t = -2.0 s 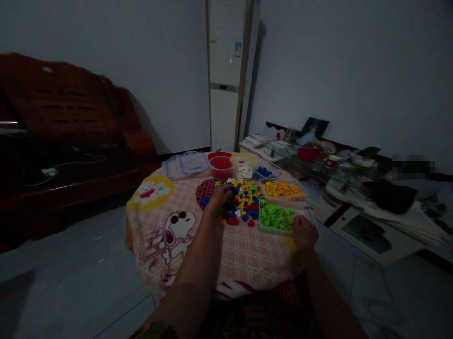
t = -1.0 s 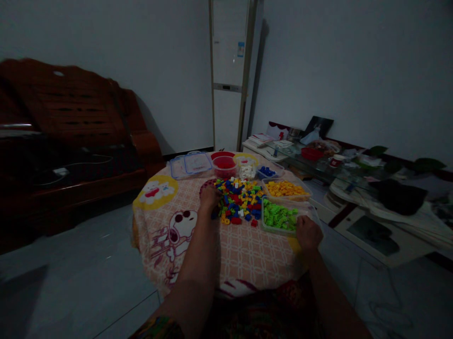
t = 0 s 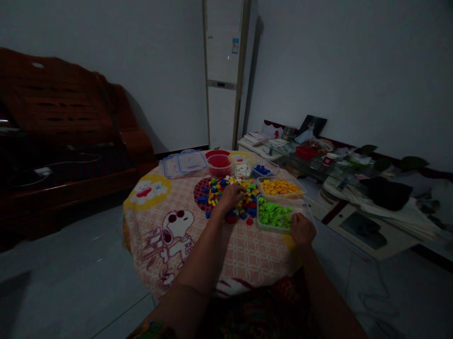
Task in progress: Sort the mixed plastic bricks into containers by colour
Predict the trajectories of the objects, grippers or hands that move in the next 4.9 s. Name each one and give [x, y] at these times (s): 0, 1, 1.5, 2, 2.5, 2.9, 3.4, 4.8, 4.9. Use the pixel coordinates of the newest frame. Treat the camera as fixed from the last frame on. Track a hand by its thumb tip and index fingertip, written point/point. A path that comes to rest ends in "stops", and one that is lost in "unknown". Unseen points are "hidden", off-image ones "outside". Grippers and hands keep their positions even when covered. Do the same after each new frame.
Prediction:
left hand: [243, 195]/[246, 194] [216, 198]/[216, 198] [247, 194]/[248, 193] [231, 198]/[233, 195] [219, 200]/[221, 198] [219, 201]/[221, 199] [245, 192]/[246, 191] [221, 200]/[222, 198] [223, 196]/[223, 196]

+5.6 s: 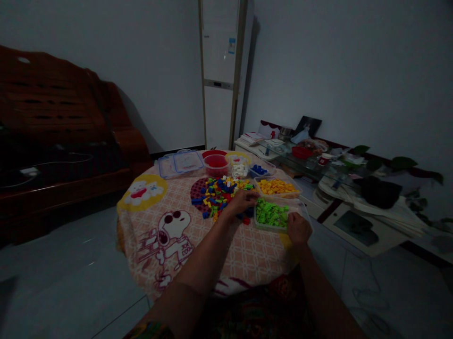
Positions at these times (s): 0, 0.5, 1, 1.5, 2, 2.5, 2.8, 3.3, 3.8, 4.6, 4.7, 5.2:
small green brick: hidden hidden [230, 190] [263, 201] hidden hidden hidden hidden hidden hidden hidden hidden
left hand: [255, 204]/[258, 199] [221, 198]/[222, 196] [229, 191]/[231, 190] [261, 207]/[265, 203] [227, 197]/[230, 195] [219, 203]/[221, 202] [217, 200]/[219, 200] [245, 197]/[247, 197] [243, 196]/[246, 195] [226, 196]/[228, 197] [227, 195]/[229, 195] [248, 200]/[252, 199]

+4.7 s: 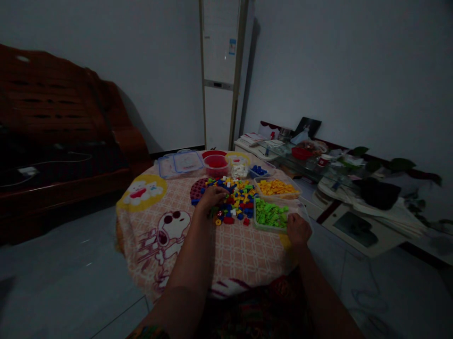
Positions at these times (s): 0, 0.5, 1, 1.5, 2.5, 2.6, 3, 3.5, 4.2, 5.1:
small green brick: hidden hidden hidden hidden [244, 190] [253, 198] [260, 201] hidden hidden hidden
left hand: [227, 196]/[229, 196] [248, 200]/[252, 199] [240, 197]/[243, 195] [232, 207]/[233, 206] [242, 194]/[244, 195] [249, 197]/[251, 198] [255, 203]/[258, 202] [236, 209]/[237, 207] [244, 200]/[244, 201] [254, 204]/[258, 198]
right hand: [292, 216]/[289, 221] [292, 216]/[290, 221] [292, 216]/[289, 221] [292, 216]/[290, 221] [293, 216]/[290, 221] [293, 216]/[290, 221] [292, 216]/[289, 221] [292, 216]/[289, 221] [293, 216]/[290, 221] [285, 213]/[282, 214]

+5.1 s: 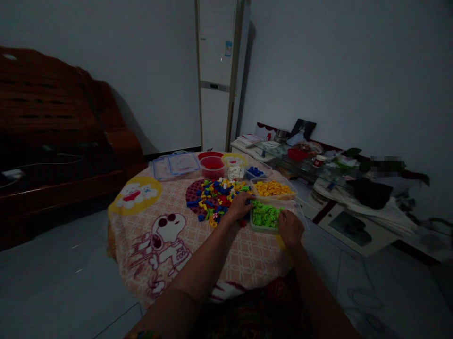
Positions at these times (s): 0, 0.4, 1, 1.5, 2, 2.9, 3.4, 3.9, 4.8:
left hand: [251, 205]/[255, 198] [250, 205]/[254, 199] [250, 205]/[254, 199] [250, 205]/[253, 199] [244, 201]/[250, 197] [231, 195]/[233, 191] [249, 199]/[252, 199] [239, 196]/[242, 194] [226, 202]/[228, 201]
right hand: [281, 214]/[279, 214] [255, 216]/[253, 207] [259, 213]/[256, 201] [276, 213]/[273, 209] [277, 213]/[276, 217] stops

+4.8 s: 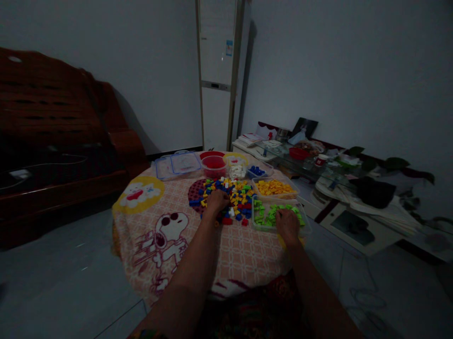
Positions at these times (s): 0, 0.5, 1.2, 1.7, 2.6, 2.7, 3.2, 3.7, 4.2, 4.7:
small yellow brick: hidden hidden hidden hidden hidden hidden hidden [221, 188] [248, 192] hidden
left hand: [227, 202]/[229, 200] [227, 202]/[228, 200] [254, 204]/[256, 203] [220, 201]/[219, 202] [208, 194]/[210, 191] [208, 194]/[211, 191] [211, 198]/[212, 191] [221, 190]/[222, 188] [244, 198]/[248, 193] [215, 196]/[215, 193]

